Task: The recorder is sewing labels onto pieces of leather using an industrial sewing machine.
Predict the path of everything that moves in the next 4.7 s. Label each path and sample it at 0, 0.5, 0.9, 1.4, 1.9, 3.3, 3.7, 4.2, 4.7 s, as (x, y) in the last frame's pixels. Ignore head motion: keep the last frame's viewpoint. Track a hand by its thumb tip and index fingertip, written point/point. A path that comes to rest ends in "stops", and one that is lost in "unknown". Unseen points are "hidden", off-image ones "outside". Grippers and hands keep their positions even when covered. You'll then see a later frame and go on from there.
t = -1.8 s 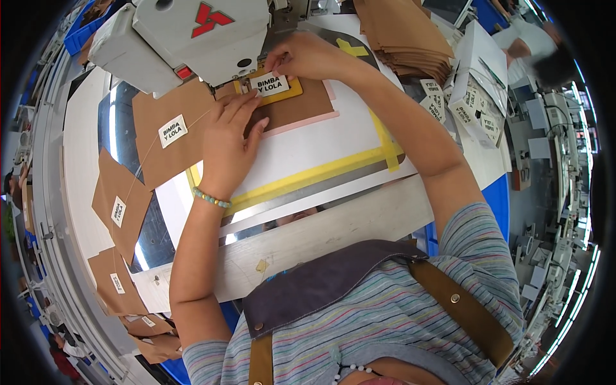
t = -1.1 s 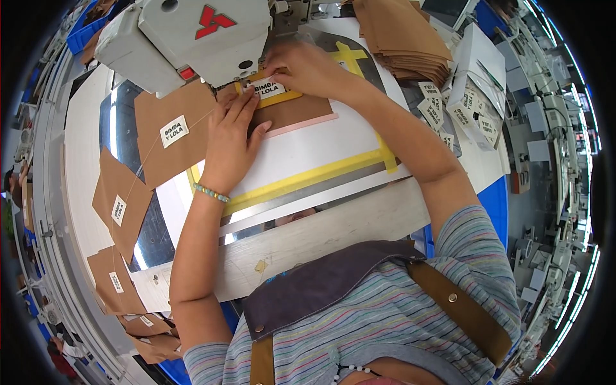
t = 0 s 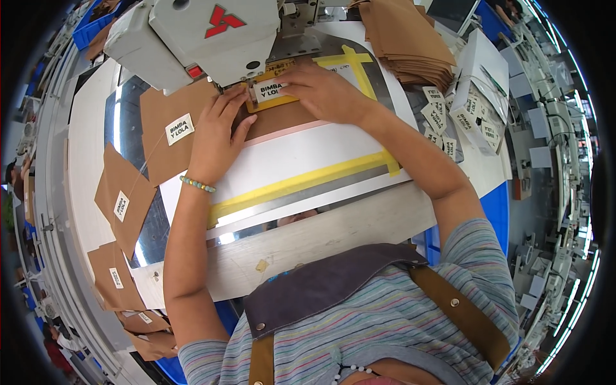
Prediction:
brown leather piece: (279, 116) (274, 117) (276, 118) (273, 107) (276, 101) (269, 114) (262, 109) (255, 104) (247, 108)
white BIMBA Y LOLA label: (269, 90) (265, 91) (268, 92) (264, 85) (267, 78) (248, 96) (247, 91) (241, 87) (241, 87)
left hand: (250, 120)/(247, 95) (246, 125)/(243, 97) (244, 131)/(241, 103) (241, 140)/(238, 112) (232, 143)/(232, 115) (246, 128)/(248, 104) (248, 120)/(247, 98) (223, 108)/(221, 92) (211, 127)/(202, 95)
right hand: (301, 93)/(284, 90) (296, 98)/(267, 97) (297, 98)/(269, 98) (292, 91)/(265, 92) (300, 82)/(278, 78) (367, 31)/(356, 26) (365, 33)/(354, 28) (361, 35)/(350, 30) (317, 116)/(301, 96)

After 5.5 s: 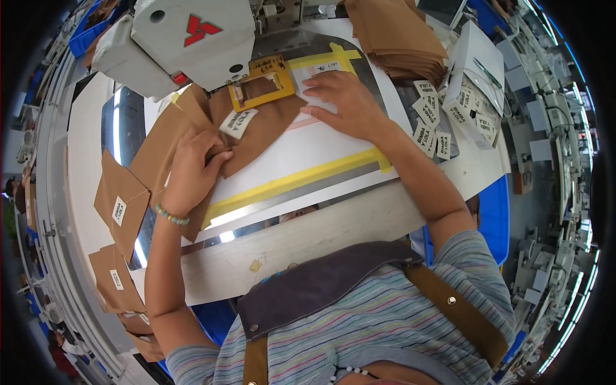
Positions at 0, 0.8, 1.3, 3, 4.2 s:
brown leather piece: (252, 125) (164, 129) stops
white BIMBA Y LOLA label: (238, 121) (157, 132) stops
brown leather piece: hidden (394, 24) (393, 23) (376, 31) (298, 83)
brown leather piece with label: (168, 159) (118, 185) (125, 200) stops
left hand: (222, 153)/(214, 150) (139, 158)/(130, 140) (184, 146)/(179, 122) (280, 151)/(288, 128) (250, 138)/(254, 126)
right hand: (310, 108)/(307, 93) (379, 48)/(379, 33) (382, 45)/(382, 37) (358, 60)/(355, 52) (341, 113)/(328, 101)

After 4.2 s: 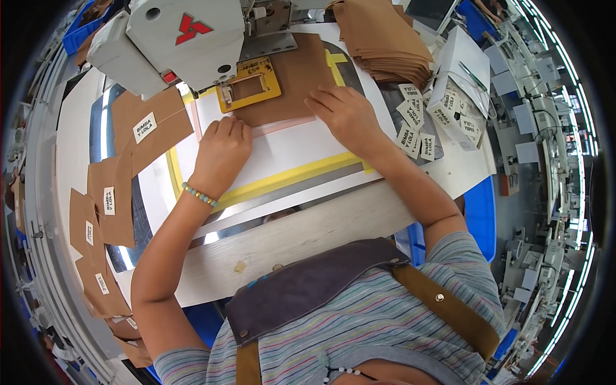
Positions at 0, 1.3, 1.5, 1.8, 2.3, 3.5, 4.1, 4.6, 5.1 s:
brown leather piece: (284, 85) (255, 110) (250, 110) (250, 112) (249, 112) (256, 112) (253, 109) (255, 110) hidden
bunch of white labels: (413, 120) (413, 120) (413, 120) (413, 120) (413, 120) (415, 122) (407, 114) (399, 116) (402, 116)
left hand: (235, 140)/(239, 128) (209, 171)/(212, 135) (213, 173)/(215, 137) (218, 176)/(218, 139) (217, 175)/(211, 137) (205, 172)/(204, 142) stops

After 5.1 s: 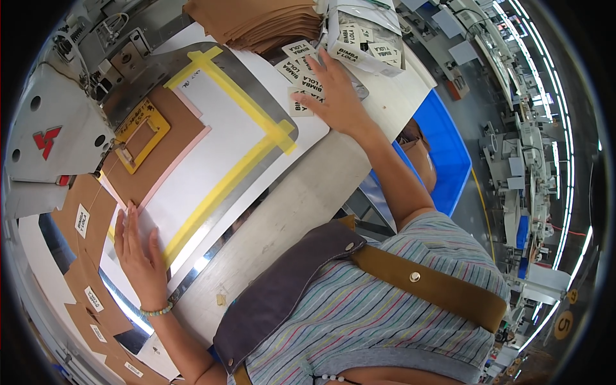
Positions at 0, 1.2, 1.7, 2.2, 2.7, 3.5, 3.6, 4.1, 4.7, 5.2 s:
white BIMBA Y LOLA label: hidden hidden hidden (192, 105) (203, 106) (211, 108) (208, 111) (198, 106) (186, 177) (172, 175)
bunch of white labels: (303, 77) (290, 69) (238, 76) (225, 99) (248, 79) stops
right hand: (300, 89)/(308, 62) (287, 74)/(288, 65) (238, 81)/(235, 73) (232, 106)/(213, 87) (225, 120)/(211, 118) (238, 120)/(221, 119) (234, 119)/(217, 119) (220, 119)/(210, 116) (206, 159)/(195, 170) (187, 154)/(179, 161)

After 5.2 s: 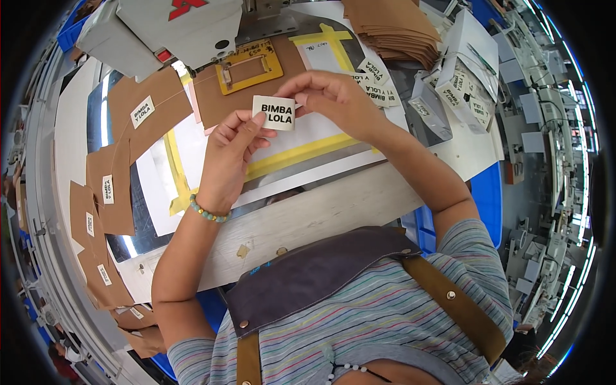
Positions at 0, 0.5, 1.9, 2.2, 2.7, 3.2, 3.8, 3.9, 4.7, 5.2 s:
brown leather piece: (248, 92) (248, 92) (260, 90) (261, 89) (259, 90) (259, 92) (261, 92) (261, 92) (255, 95) (250, 98)
white BIMBA Y LOLA label: (273, 113) (263, 87) (247, 70) (249, 67) (252, 67) (248, 70) (246, 69) (245, 70) stops
left hand: (258, 119)/(267, 119) (238, 107)/(251, 104) (232, 100)/(233, 77) (233, 98)/(232, 80) (228, 96)/(226, 86) (239, 102)/(236, 80) (238, 102)/(236, 78) (236, 102)/(235, 79) (232, 101)/(227, 78) (223, 103)/(216, 77)
right hand: (296, 103)/(284, 105) (274, 78)/(273, 75) (253, 60)/(255, 60) (256, 55)/(257, 56) (255, 53)/(257, 56) (257, 57)/(256, 57) (280, 67)/(266, 65) (278, 69)/(266, 67) (267, 77)/(253, 76) (269, 77)/(242, 80)

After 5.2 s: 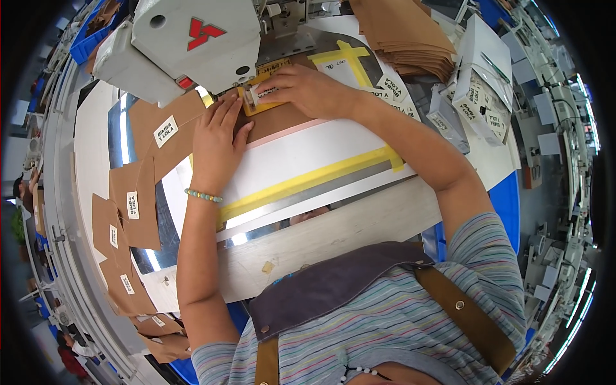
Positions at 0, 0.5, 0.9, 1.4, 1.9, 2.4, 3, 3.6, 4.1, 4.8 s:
brown leather piece: (272, 118) (272, 118) (269, 112) (263, 107) (276, 100) (261, 120) (262, 120) (257, 106) (246, 113) (261, 117)
white BIMBA Y LOLA label: (263, 93) (263, 94) (262, 86) (260, 79) (263, 79) (242, 99) (243, 100) (238, 88) (235, 93) (264, 91)
left hand: (246, 124)/(238, 99) (241, 129)/(237, 104) (236, 136)/(231, 110) (229, 142)/(227, 116) (240, 129)/(240, 102) (240, 122)/(247, 103) (241, 121)/(247, 106) (235, 113)/(236, 96) (204, 135)/(193, 106) (232, 118)/(223, 117)
right hand: (289, 97)/(263, 100) (288, 95)/(263, 102) (284, 90)/(259, 95) (288, 81)/(269, 85) (350, 38)/(335, 33) (353, 38)/(336, 33) (351, 39)/(335, 37) (347, 41)/(331, 40) (319, 67)/(306, 60) (286, 123)/(287, 113)

